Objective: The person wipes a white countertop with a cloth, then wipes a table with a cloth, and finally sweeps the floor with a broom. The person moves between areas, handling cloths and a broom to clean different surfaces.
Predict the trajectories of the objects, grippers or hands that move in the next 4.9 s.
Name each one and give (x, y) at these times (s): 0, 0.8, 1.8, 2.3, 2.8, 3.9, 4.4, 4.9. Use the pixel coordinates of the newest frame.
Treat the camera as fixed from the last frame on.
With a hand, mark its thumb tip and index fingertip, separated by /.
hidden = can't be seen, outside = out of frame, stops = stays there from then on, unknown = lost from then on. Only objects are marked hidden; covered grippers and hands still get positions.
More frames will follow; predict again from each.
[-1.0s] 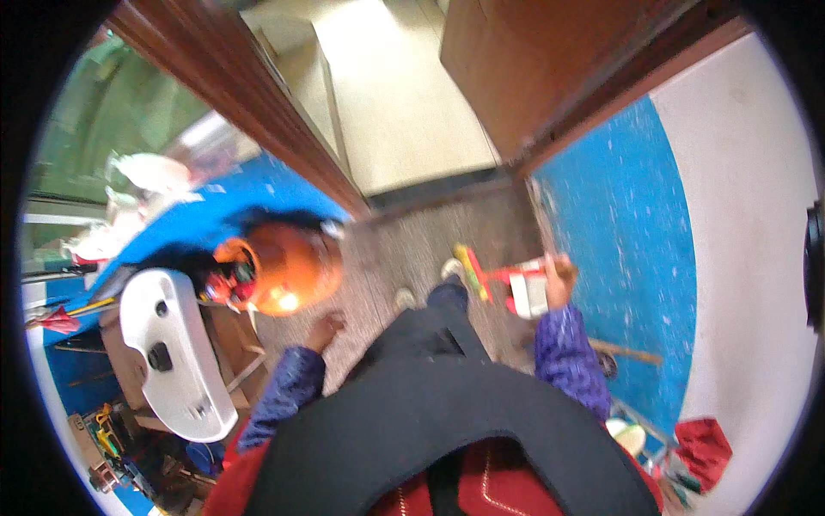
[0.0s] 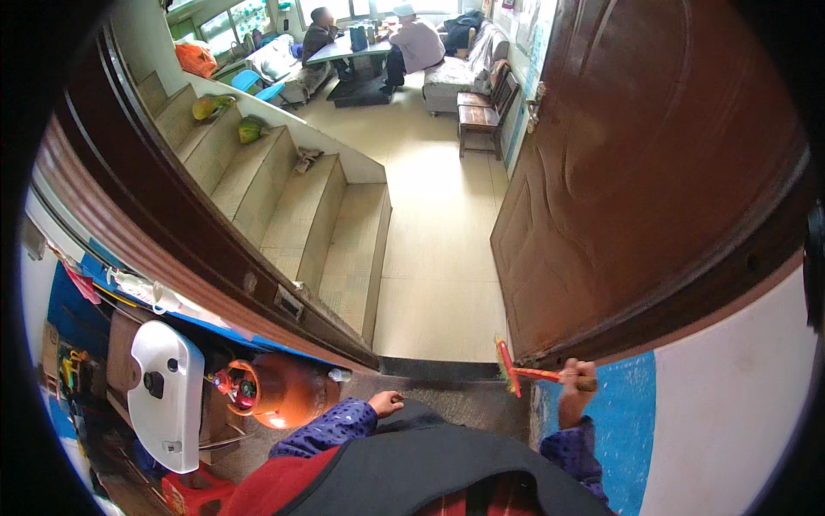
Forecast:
red broom with yellow-green bristles: (531, 374) (500, 268) (456, 129) (452, 98) (411, 80) (327, 99) (327, 113) (335, 138)
left hand: (403, 406)/(402, 399) (405, 288)/(405, 286) (381, 217)/(379, 223) (355, 177)/(355, 182) (359, 151)/(359, 156) (316, 147)/(316, 153) (329, 139)/(331, 144) (335, 129)/(336, 135)
right hand: (571, 364)/(570, 378) (509, 257)/(515, 264) (460, 123)/(465, 126) (448, 90)/(452, 90) (416, 72)/(420, 74) (347, 92)/(348, 94) (350, 101)/(352, 104) (364, 121)/(366, 123)

